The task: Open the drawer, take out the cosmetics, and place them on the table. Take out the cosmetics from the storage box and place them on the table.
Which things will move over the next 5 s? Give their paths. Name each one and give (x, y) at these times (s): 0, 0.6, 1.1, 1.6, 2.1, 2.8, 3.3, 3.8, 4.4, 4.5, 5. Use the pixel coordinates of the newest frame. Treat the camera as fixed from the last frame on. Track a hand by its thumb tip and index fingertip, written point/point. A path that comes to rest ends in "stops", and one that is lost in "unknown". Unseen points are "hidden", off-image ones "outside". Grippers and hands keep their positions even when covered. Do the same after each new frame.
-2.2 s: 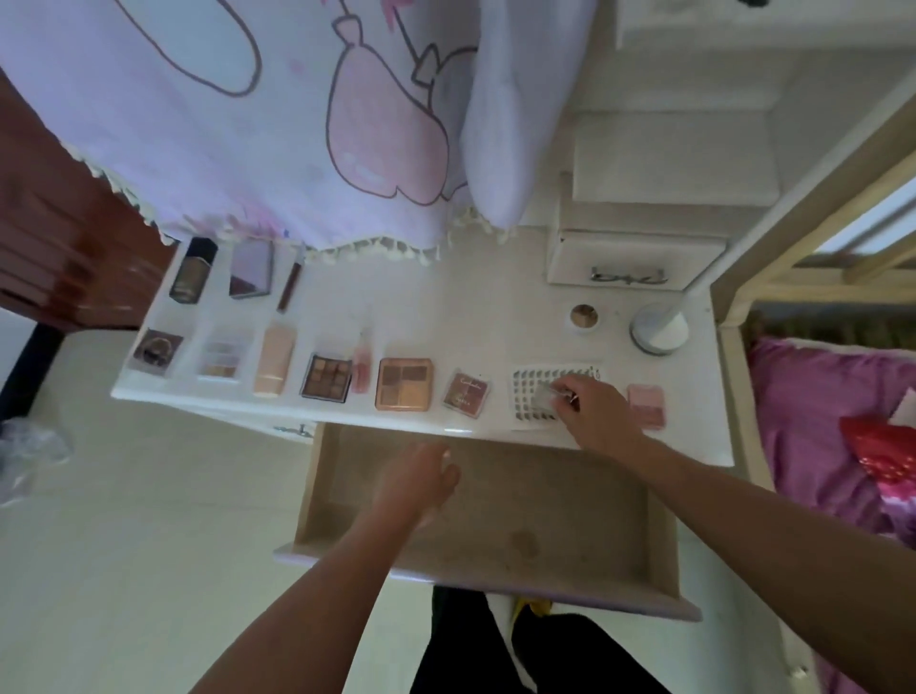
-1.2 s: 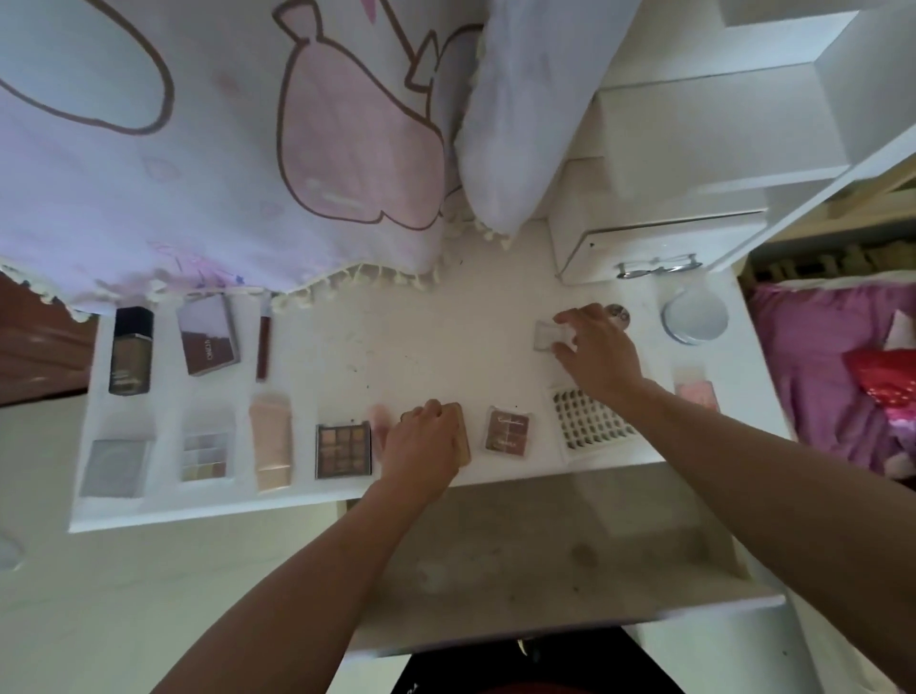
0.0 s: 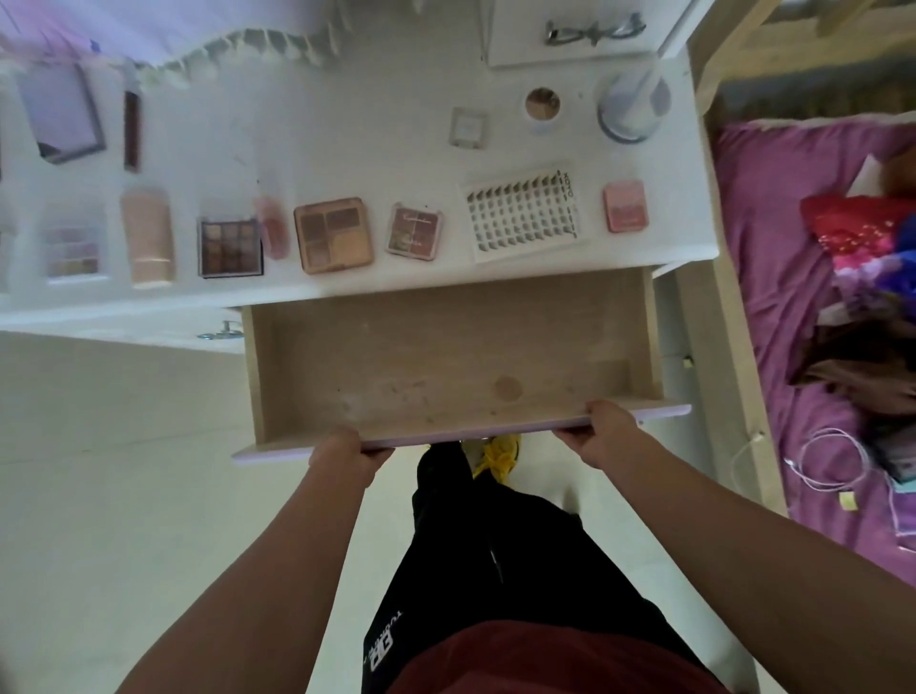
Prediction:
wooden drawer with lilac front: (458, 372) (449, 313) (443, 297) (433, 289) (433, 289) hidden hidden hidden hidden hidden hidden
left hand: (365, 429)/(366, 427) (349, 324)/(347, 331) (355, 309)/(349, 300) (342, 313)/(349, 309) (137, 407)/(129, 385) outside outside outside outside outside outside
right hand: (576, 409)/(577, 403) (565, 310)/(568, 313) (559, 302)/(559, 288) (525, 303)/(520, 307) (282, 283)/(267, 264) outside outside outside outside outside outside

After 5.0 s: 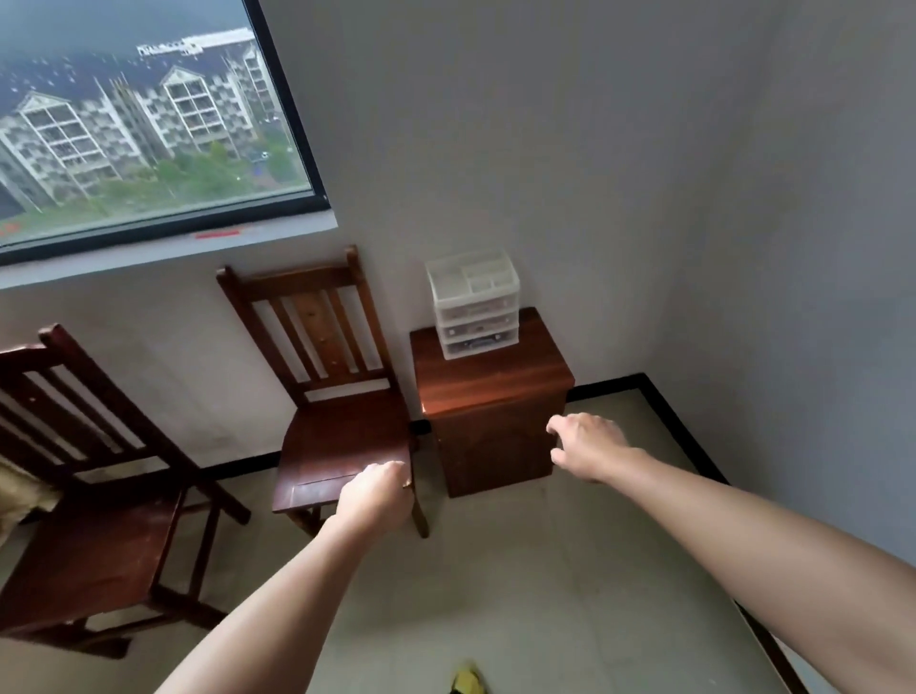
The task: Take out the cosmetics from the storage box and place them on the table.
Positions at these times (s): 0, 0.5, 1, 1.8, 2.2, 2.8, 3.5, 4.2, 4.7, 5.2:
white bottle with silver cap: hidden hidden hidden hidden (460, 311) (460, 311) (473, 314) (446, 307) (431, 306) (426, 297)
rounded pink compact case: hidden hidden hidden (492, 291) (492, 291) (487, 305) (524, 290) (526, 300) (519, 277) (511, 276)
clear plastic organizer drawer: (478, 328) (478, 328) (478, 328) (482, 329) (487, 341) (489, 342) (489, 342) (487, 326) (479, 309) (473, 302)
left hand: (404, 485)/(404, 479) (425, 345)/(425, 349) (450, 300)/(432, 310) (450, 315)/(444, 323) (451, 335)/(447, 337) (447, 324)/(443, 325) (464, 326)/(466, 312) (455, 315)/(446, 318) (440, 300)/(438, 310) (436, 290)/(432, 301)
right hand: (560, 446)/(549, 425) (523, 325)/(524, 317) (513, 287)/(525, 285) (514, 298)/(522, 304) (524, 324)/(528, 322) (483, 316)/(503, 309) (524, 296)/(531, 302) (529, 303)/(531, 315) (521, 279)/(511, 290) (512, 276)/(507, 291)

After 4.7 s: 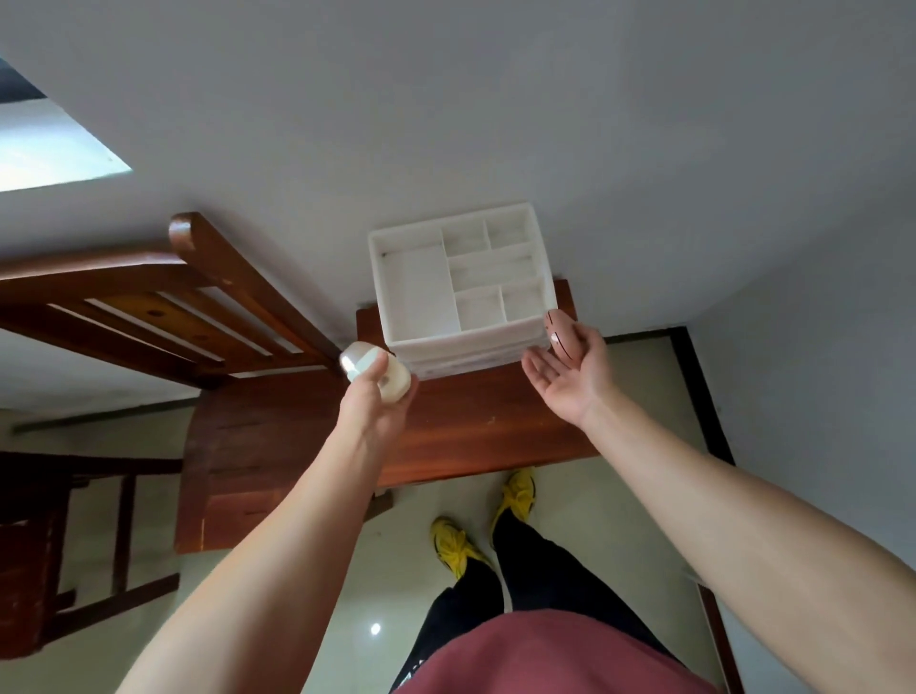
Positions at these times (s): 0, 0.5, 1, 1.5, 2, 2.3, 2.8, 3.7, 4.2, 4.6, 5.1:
white bottle with silver cap: (375, 371) (366, 349) (238, 434) outside hidden hidden hidden hidden hidden hidden hidden
rounded pink compact case: (564, 338) (546, 325) (417, 367) outside outside hidden hidden hidden hidden hidden hidden
left hand: (394, 354)/(391, 359) (386, 333)/(380, 338) (272, 441)/(252, 441) outside unknown
right hand: (564, 324)/(540, 330) (546, 311)/(530, 321) (410, 352)/(422, 349) outside/(189, 670) outside unknown

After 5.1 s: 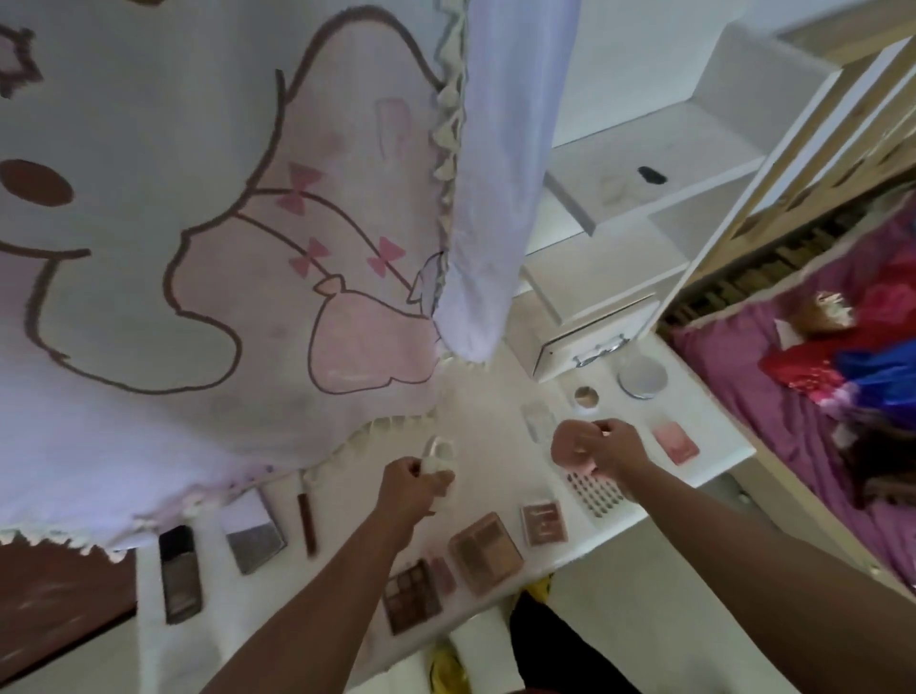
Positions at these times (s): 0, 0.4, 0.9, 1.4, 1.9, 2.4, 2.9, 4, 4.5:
white bottle with silver cap: (438, 467) (493, 432) (507, 412) (511, 419) (511, 419) hidden hidden hidden hidden
rounded pink compact case: (575, 445) (608, 410) (582, 402) (586, 448) (592, 521) hidden hidden hidden hidden
left hand: (452, 475)/(438, 473) (502, 440)/(490, 438) (510, 416)/(491, 421) (439, 463)/(431, 467) outside unknown
right hand: (577, 446)/(584, 433) (604, 422)/(610, 407) (587, 412)/(579, 395) (536, 414)/(528, 402) outside outside unknown

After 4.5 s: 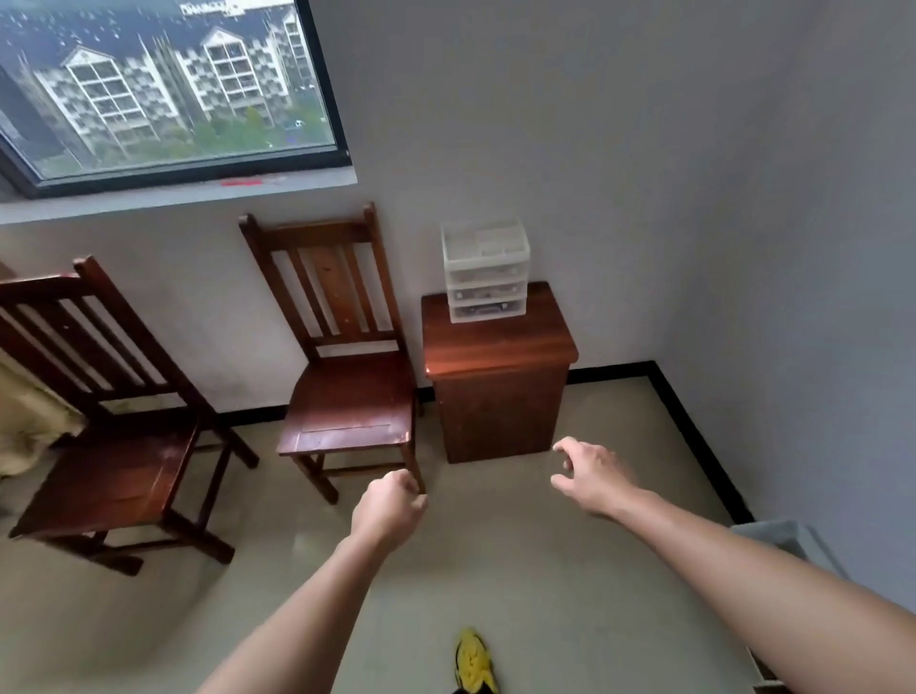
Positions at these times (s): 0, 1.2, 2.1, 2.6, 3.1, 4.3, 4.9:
bunch of red and white makeup pencils and concealer: hidden hidden (493, 252) (493, 252) (492, 266) (522, 243) (545, 275)
bunch of pink tubes and black-capped bottle: hidden hidden (489, 244) (489, 244) (489, 244) (488, 258) (511, 278)
left hand: (423, 494)/(416, 498) (462, 267)/(444, 276) (460, 304)/(460, 304) (458, 318)/(459, 318) (459, 315)/(457, 318) (473, 297)/(477, 294) (501, 315)/(502, 316)
right hand: (554, 473)/(553, 447) (518, 271)/(526, 268) (528, 298)/(536, 301) (530, 311)/(532, 308) (509, 294)/(500, 293) (528, 280)/(531, 285) (542, 307)/(542, 312)

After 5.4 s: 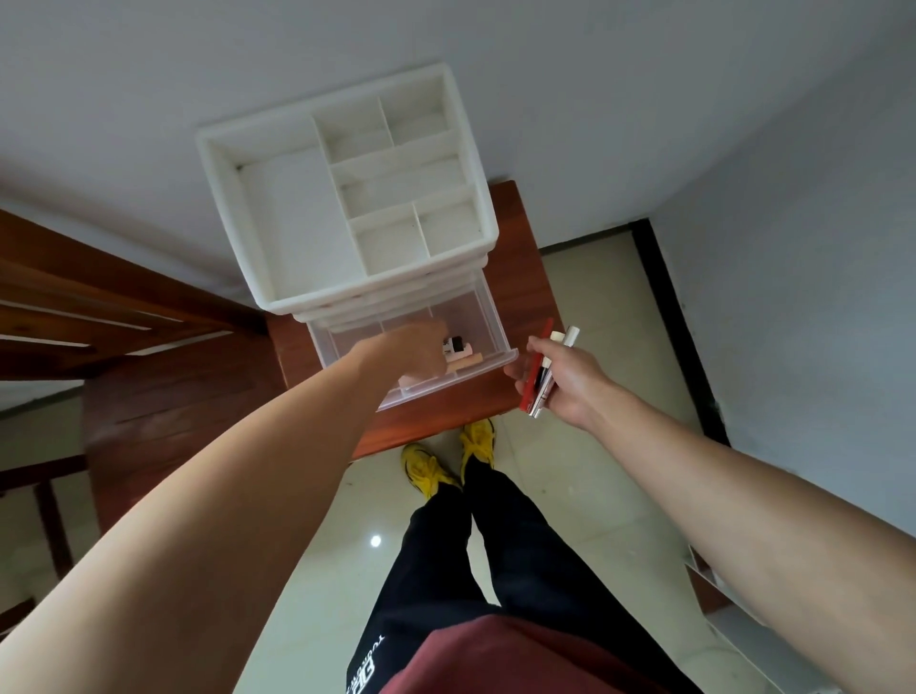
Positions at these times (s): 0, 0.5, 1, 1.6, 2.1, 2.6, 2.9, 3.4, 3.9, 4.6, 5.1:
clear plastic organizer drawer: (415, 351) (422, 350) (386, 317) (396, 327) hidden hidden hidden hidden hidden hidden hidden
bunch of red and white makeup pencils and concealer: (548, 369) (516, 386) (438, 317) (341, 403) outside outside outside outside hidden hidden hidden
bunch of pink tubes and black-capped bottle: (458, 353) (329, 349) (196, 373) (58, 495) hidden hidden hidden hidden hidden hidden hidden
left hand: (434, 360)/(436, 343) (346, 349)/(338, 361) (264, 333)/(268, 372) (198, 406)/(193, 435) outside outside outside outside outside unknown
right hand: (524, 346)/(524, 349) (512, 346)/(498, 355) (449, 280)/(442, 287) (346, 348)/(352, 359) outside outside outside outside outside outside unknown

